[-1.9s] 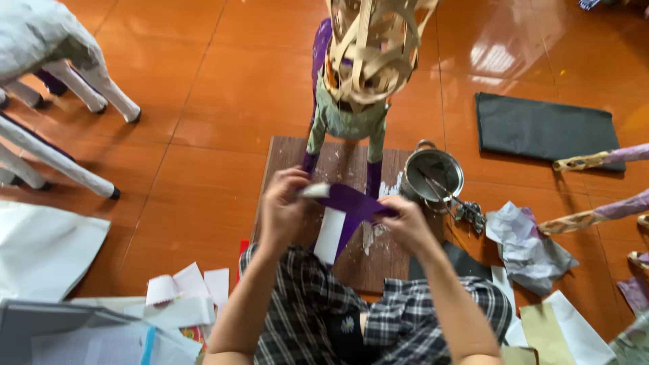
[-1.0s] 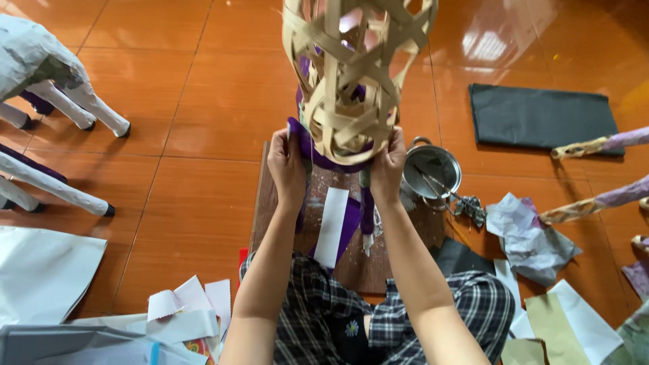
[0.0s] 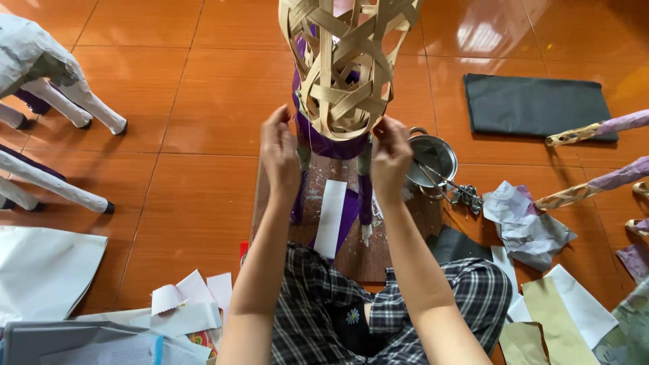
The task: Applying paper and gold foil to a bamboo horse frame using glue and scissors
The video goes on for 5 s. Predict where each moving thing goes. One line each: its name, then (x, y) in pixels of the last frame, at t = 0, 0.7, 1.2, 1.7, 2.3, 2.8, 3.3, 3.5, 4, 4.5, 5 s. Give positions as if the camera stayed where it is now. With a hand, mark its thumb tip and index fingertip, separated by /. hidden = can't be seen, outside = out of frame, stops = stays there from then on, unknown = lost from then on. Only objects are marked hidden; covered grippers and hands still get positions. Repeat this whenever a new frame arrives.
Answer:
purple paper strip with white back: (330, 218) (330, 218) (330, 218) (333, 224) (317, 221) (313, 224) (311, 218) (311, 218) (309, 215) (308, 215) (312, 210)
thin dark glue brush: (436, 185) (423, 172) (441, 185) (423, 207) (414, 227) (321, 217) (330, 265) (329, 277) (326, 216) (318, 206) (362, 258)
left hand: (285, 126)/(287, 108) (298, 222)/(292, 216) (327, 248)/(311, 240) (323, 238)/(318, 236) (323, 240)/(311, 235) (321, 248)/(309, 240) (315, 240)/(318, 242) (314, 237)/(316, 239) (316, 237)/(319, 237) (314, 238)/(312, 235) (330, 248)/(321, 237)
right hand: (379, 135)/(378, 112) (418, 183)/(418, 176) (432, 196)/(432, 196) (423, 217)/(422, 211) (420, 253)/(410, 246) (336, 234)/(329, 225) (353, 291)/(344, 276) (344, 297)/(335, 279) (341, 245)/(335, 230) (327, 230)/(323, 216) (365, 263)/(359, 249)

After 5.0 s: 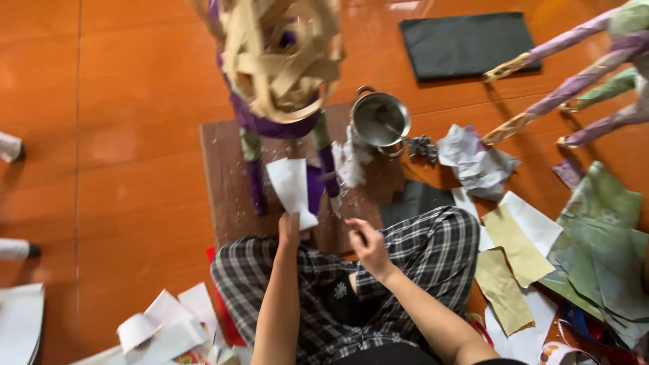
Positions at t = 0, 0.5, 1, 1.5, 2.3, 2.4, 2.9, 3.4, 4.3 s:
purple paper strip with white back: (287, 191) (288, 194) (287, 190) (286, 185) (301, 193) (298, 180) (286, 130) (290, 137) (298, 134)
thin dark glue brush: (351, 227) outside (411, 197) (389, 138) (401, 140) stops
left hand: (312, 223)/(301, 214) (292, 220)/(297, 213) (293, 228)/(298, 210) (293, 209)/(291, 206) (256, 211)/(255, 205) (243, 201)/(240, 197) (188, 113)/(209, 125) (224, 80)/(235, 91) (235, 102)/(236, 74)
right hand: (354, 231)/(346, 219) (441, 310)/(436, 281) (415, 267)/(450, 240) (390, 161)/(391, 149) (354, 184)/(353, 178) (362, 162)/(359, 156) (345, 83)/(341, 94) (314, 87)/(315, 62) (333, 95)/(334, 51)

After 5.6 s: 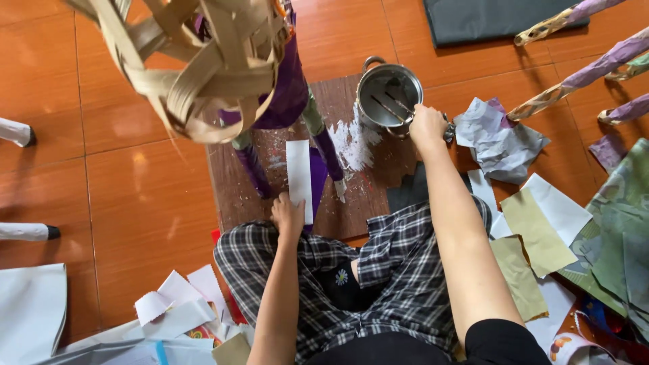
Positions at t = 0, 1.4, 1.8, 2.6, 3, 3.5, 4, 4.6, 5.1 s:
purple paper strip with white back: (299, 180) (300, 181) (299, 185) (297, 173) (317, 195) (315, 223) (311, 198) (252, 41) (251, 34)
thin dark glue brush: (400, 104) (378, 211) (302, 170) (339, 235) (398, 149) (417, 132) stops
left hand: (303, 200)/(288, 197) (306, 201)/(298, 197) (304, 206)/(301, 205) (298, 195)/(298, 196) (309, 230)/(307, 209) (308, 237)/(297, 209) (250, 218)/(244, 211) (189, 37)/(190, 30) (189, 25)/(194, 19)
right hand: (415, 115)/(413, 113) (371, 206)/(366, 201) (318, 190)/(309, 180) (357, 248)/(347, 233) (397, 170)/(389, 154) (332, 226)/(327, 221) (370, 182)/(364, 172) (301, 7)/(298, 5) outside

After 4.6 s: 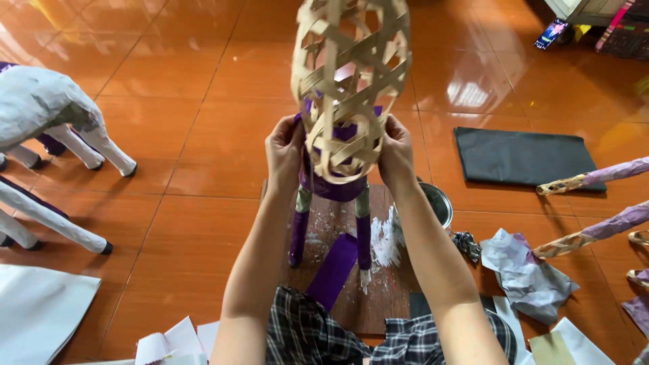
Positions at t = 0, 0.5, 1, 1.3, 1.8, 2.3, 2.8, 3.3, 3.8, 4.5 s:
purple paper strip with white back: (342, 131) (340, 129) (341, 130) (339, 132) (344, 143) (350, 145) stops
small stack of purple paper strips with white backs: (333, 271) (333, 271) (333, 271) (333, 271) (333, 271) (333, 271) (333, 252) (371, 277) (386, 294) (374, 305)
thin dark glue brush: (437, 231) (437, 231) (437, 231) (437, 231) (424, 221) (411, 210) (428, 207) (428, 207) (426, 218) (417, 257)
left hand: (308, 122)/(310, 119) (309, 117)/(313, 115) (301, 119)/(306, 121) (300, 122)/(314, 122) (306, 111)/(321, 117) (295, 253)/(289, 245) (331, 273)/(320, 265) (353, 279)/(349, 257) (361, 310)/(364, 294) (318, 289)/(315, 286)
right hand: (372, 121)/(371, 120) (373, 116)/(370, 114) (371, 120)/(379, 97) (369, 134)/(358, 122) (360, 128)/(355, 127) (403, 221)/(412, 214) (367, 268)/(367, 261) (376, 267)/(375, 257) (424, 237)/(425, 236) (417, 264)/(414, 255)

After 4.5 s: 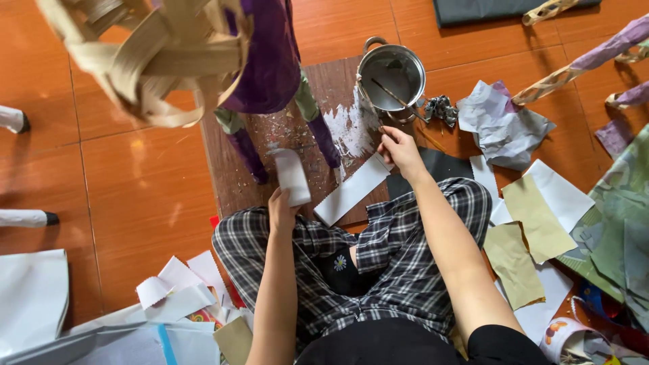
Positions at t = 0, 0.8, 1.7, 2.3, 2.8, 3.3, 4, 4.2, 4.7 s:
purple paper strip with white back: (292, 177) (295, 170) (293, 169) (289, 167) (281, 153) (287, 145) (300, 153) (281, 130) outside
thin dark glue brush: (382, 130) (298, 183) (308, 218) (276, 156) (275, 145) (349, 120) (390, 90) stops
left hand: (287, 187)/(284, 183) (303, 193)/(294, 191) (298, 188)/(295, 190) (298, 190)/(304, 188) (295, 198)/(301, 183) (294, 178)/(298, 167) (295, 153)/(290, 150) (250, 132)/(245, 130) outside
right hand: (383, 137)/(380, 128) (331, 198)/(321, 189) (345, 238)/(332, 224) (303, 175)/(291, 165) (300, 168)/(289, 155) (394, 126)/(387, 118) (312, 164)/(303, 135) (316, 143)/(311, 132) outside

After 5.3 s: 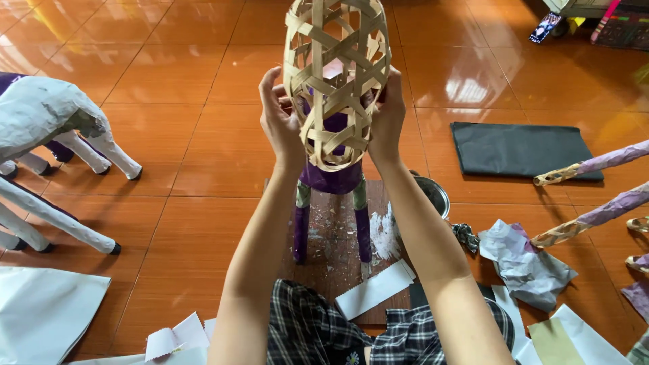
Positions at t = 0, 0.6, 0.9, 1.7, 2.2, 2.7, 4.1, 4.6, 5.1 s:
purple paper strip with white back: (335, 114) (334, 130) (333, 142) (330, 115) (331, 102) (331, 102) hidden hidden hidden
purple paper strip with white back: hidden hidden hidden hidden hidden (378, 298) (324, 271) (330, 273) (323, 270)
thin dark glue brush: (437, 217) (437, 217) (437, 217) (437, 217) (433, 209) (413, 224) (346, 287) (332, 268) (338, 317)
left hand: (305, 94)/(280, 67) (290, 103)/(288, 86) (283, 113)/(292, 98) (300, 119)/(302, 103) (361, 296)/(352, 284) (362, 308)/(359, 296) (322, 283)/(314, 279) (329, 294)/(325, 291) (318, 282)/(316, 287)
right hand: (363, 88)/(372, 79) (370, 105)/(356, 102) (372, 99)/(357, 104) (384, 112)/(363, 91) (416, 228)/(428, 220) (422, 246)/(418, 234) (373, 309)/(364, 302) (346, 287)/(338, 275) (358, 338)/(348, 325)

